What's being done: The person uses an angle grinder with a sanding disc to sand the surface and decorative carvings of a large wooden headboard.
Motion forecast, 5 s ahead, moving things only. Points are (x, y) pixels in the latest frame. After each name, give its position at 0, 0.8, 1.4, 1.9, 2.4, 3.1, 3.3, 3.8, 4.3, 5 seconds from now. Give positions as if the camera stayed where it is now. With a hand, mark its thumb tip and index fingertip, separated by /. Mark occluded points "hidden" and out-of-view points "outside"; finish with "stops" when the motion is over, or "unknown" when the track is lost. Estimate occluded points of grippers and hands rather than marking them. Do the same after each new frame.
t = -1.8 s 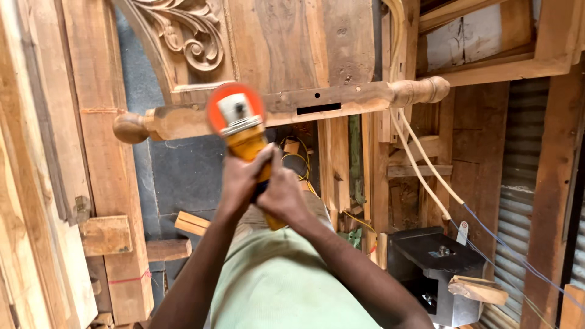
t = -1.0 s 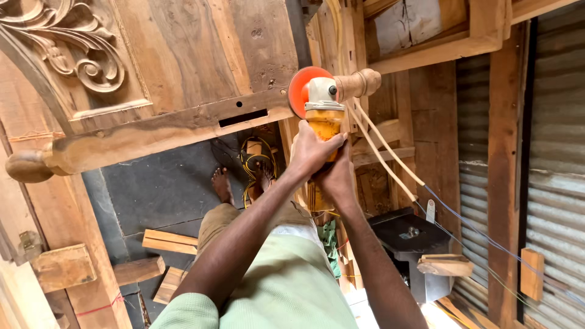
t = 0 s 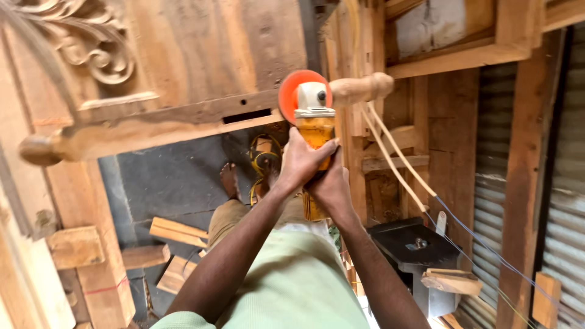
yellow angle grinder with orange sanding disc: (315, 131) (276, 141) (254, 141) (144, 169) (313, 132) (143, 160) (100, 173) (157, 159) (140, 177) (149, 175)
left hand: (335, 142)/(321, 133) (298, 150)/(280, 141) (274, 150)/(253, 142) (162, 168)/(159, 160) (332, 144)/(307, 136) (159, 168)/(160, 162) (119, 175)/(122, 168) (175, 168)/(170, 160) (156, 181)/(154, 171) (165, 181)/(160, 171)
right hand: (300, 169)/(326, 141) (273, 178)/(294, 152) (247, 184)/(271, 152) (167, 211)/(175, 164) (296, 168)/(322, 147) (149, 206)/(174, 167) (125, 216)/(138, 170) (151, 206)/(181, 167) (158, 219)/(169, 183) (161, 217)/(184, 176)

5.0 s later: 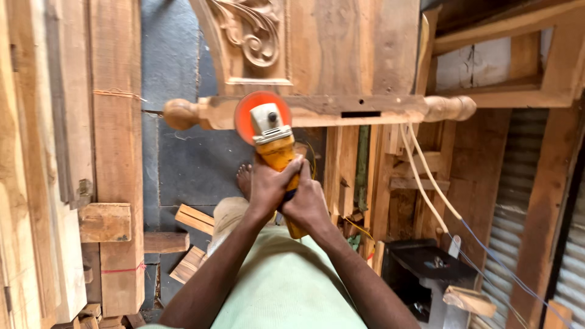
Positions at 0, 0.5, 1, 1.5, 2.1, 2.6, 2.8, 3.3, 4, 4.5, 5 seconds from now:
yellow angle grinder with orange sanding disc: (276, 153) (375, 143) (264, 145) (385, 143) (325, 134) (361, 144) (410, 143) (373, 130) (421, 139) (322, 134) (257, 137)
left hand: (300, 160)/(287, 151) (391, 159)/(357, 143) (290, 147)/(283, 143) (406, 153)/(379, 144) (351, 143)/(336, 139) (386, 151)/(376, 145) (433, 156)/(420, 148) (398, 141)/(377, 130) (445, 152)/(418, 141) (347, 140)/(337, 135) (280, 137)/(266, 129)
right hand: (278, 193)/(299, 159) (348, 173)/(376, 153) (275, 189)/(289, 147) (369, 175)/(396, 150) (322, 175)/(338, 151) (358, 182)/(377, 151) (394, 177)/(417, 156) (356, 170)/(380, 145) (408, 173)/(425, 152) (324, 176)/(344, 136) (271, 182)/(282, 135)

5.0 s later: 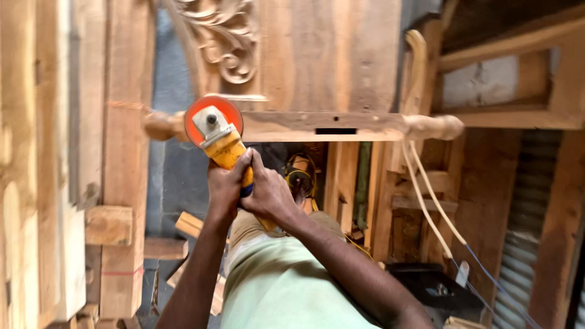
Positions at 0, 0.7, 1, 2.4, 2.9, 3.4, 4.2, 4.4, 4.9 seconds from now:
yellow angle grinder with orange sanding disc: (227, 151) (398, 159) (323, 145) (304, 112) (365, 120) (333, 111) (366, 95) (318, 85) (325, 88)
left hand: (248, 152)/(238, 144) (414, 175)/(382, 161) (345, 156)/(321, 145) (328, 115)/(317, 113) (385, 129)/(357, 122) (353, 117)/(334, 113) (382, 104)/(354, 100) (341, 88)/(329, 91) (345, 87)/(321, 86)
right hand: (239, 195)/(253, 150) (370, 188)/(398, 170) (313, 181)/(334, 162) (304, 151)/(323, 125) (347, 151)/(379, 130) (323, 146)/(344, 131) (344, 123)/(369, 106) (314, 125)/(330, 109) (322, 119)/(340, 101)

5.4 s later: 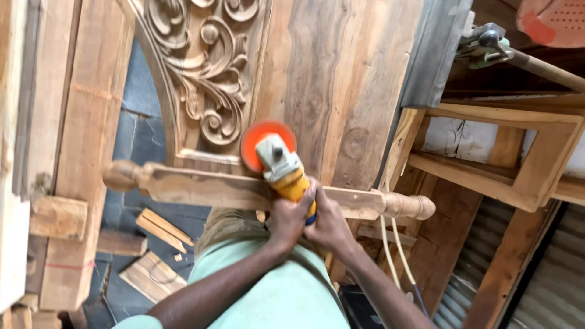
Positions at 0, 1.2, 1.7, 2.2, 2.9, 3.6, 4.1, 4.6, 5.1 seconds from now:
yellow angle grinder with orange sanding disc: (290, 184) (350, 167) (318, 188) (242, 194) (230, 103) outside (273, 22) (323, 33) outside
left hand: (314, 189)/(306, 185) (371, 182)/(346, 166) (320, 220)/(304, 174) (228, 229)/(239, 173) (202, 111)/(230, 90) outside (253, 28)/(261, 35) (311, 38)/(314, 41) outside
right hand: (304, 216)/(310, 176) (342, 204)/(365, 174) (269, 219)/(318, 206) (172, 202)/(238, 205) (168, 60)/(216, 116) outside outside/(254, 34) outside/(304, 53) outside

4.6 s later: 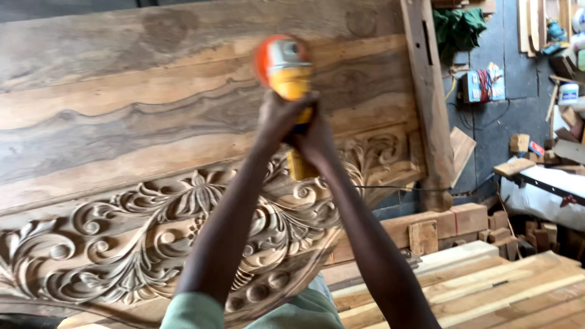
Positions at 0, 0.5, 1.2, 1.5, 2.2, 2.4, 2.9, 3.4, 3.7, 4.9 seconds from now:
yellow angle grinder with orange sanding disc: (292, 87) (154, 88) (355, 24) (301, 49) (349, 25) (260, 33) (78, 87) (274, 45) (192, 39) (296, 79)
left hand: (311, 96)/(298, 93) (177, 85)/(176, 87) (375, 31)/(357, 41) (324, 51)/(319, 58) (371, 31)/(351, 39) (280, 35)/(275, 40) (95, 80)/(99, 82) (291, 54)/(279, 57) (209, 44)/(208, 50) (315, 86)/(299, 88)
right hand: (279, 134)/(309, 98) (167, 139)/(182, 92) (342, 70)/(366, 40) (299, 102)/(321, 62) (339, 72)/(357, 34) (262, 87)/(282, 49) (112, 137)/(121, 88) (266, 82)/(286, 57) (196, 84)/(214, 53) (286, 120)/(304, 86)

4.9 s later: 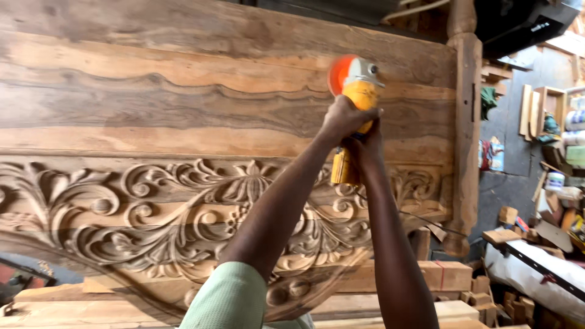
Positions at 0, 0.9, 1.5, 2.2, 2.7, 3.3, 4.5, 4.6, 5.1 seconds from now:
yellow angle grinder with orange sanding disc: (360, 101) (254, 88) (367, 110) (147, 87) (288, 91) (357, 152) (275, 166) (263, 160) (35, 159)
left hand: (378, 110)/(357, 110) (273, 93)/(268, 97) (383, 124)/(354, 118) (166, 91)/(168, 96) (305, 102)/(297, 106) (373, 169)/(346, 158) (286, 182)/(263, 169) (275, 179)/(250, 165) (50, 164)/(55, 155)
right hand: (342, 134)/(364, 109) (249, 134)/(276, 96) (345, 144)/(366, 123) (149, 130)/(166, 99) (280, 128)/(299, 103) (337, 188)/(363, 165) (250, 208)/(283, 174) (241, 204)/(274, 173) (43, 215)/(83, 165)

